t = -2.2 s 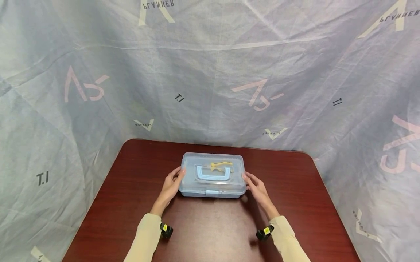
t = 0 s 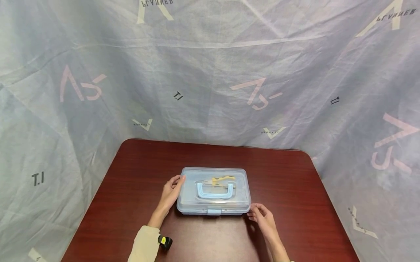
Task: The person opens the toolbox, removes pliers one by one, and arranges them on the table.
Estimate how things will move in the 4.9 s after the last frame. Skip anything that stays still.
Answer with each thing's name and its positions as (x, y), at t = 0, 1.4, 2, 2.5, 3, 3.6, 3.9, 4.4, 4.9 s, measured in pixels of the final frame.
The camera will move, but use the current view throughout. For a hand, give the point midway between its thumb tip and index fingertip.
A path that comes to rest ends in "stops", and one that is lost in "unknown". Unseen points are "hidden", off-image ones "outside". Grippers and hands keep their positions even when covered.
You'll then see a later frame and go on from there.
right hand: (251, 207) (216, 215) (216, 218) (216, 221) (217, 229) (217, 224) (218, 222) (235, 221) (246, 206)

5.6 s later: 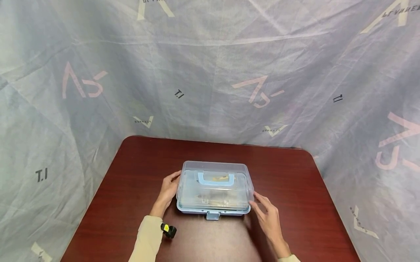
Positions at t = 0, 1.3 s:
right hand: (252, 198) (252, 190)

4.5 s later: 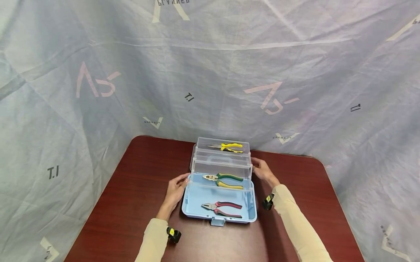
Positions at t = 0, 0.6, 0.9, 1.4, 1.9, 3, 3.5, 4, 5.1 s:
yellow and black needle-nose pliers: (226, 147) (226, 147) (226, 147) (226, 147) (226, 147) (245, 147) (258, 159) (269, 176) (270, 197)
right hand: (251, 162) (253, 149) (241, 143) (227, 146) (226, 147) (246, 149) (261, 160) (271, 176) (272, 196)

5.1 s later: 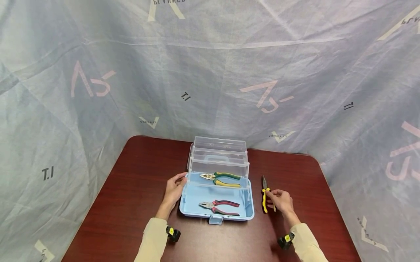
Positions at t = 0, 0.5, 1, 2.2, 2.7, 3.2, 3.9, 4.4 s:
green and yellow combination pliers: (220, 178) (220, 178) (220, 178) (220, 178) (220, 178) (219, 178) (228, 173) (253, 166)
right hand: (269, 194) (273, 195) (267, 181) (226, 175) (216, 177) (211, 180) (224, 172) (252, 161)

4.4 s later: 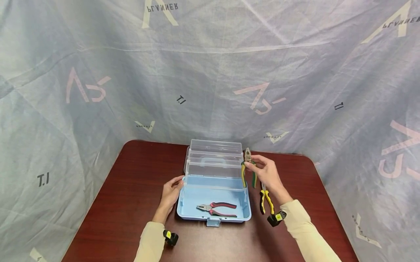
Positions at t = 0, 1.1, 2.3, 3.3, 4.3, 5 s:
green and yellow combination pliers: (249, 167) (282, 187) (280, 197) stops
right hand: (248, 161) (282, 179) (281, 187) (249, 185) (216, 207) (211, 210)

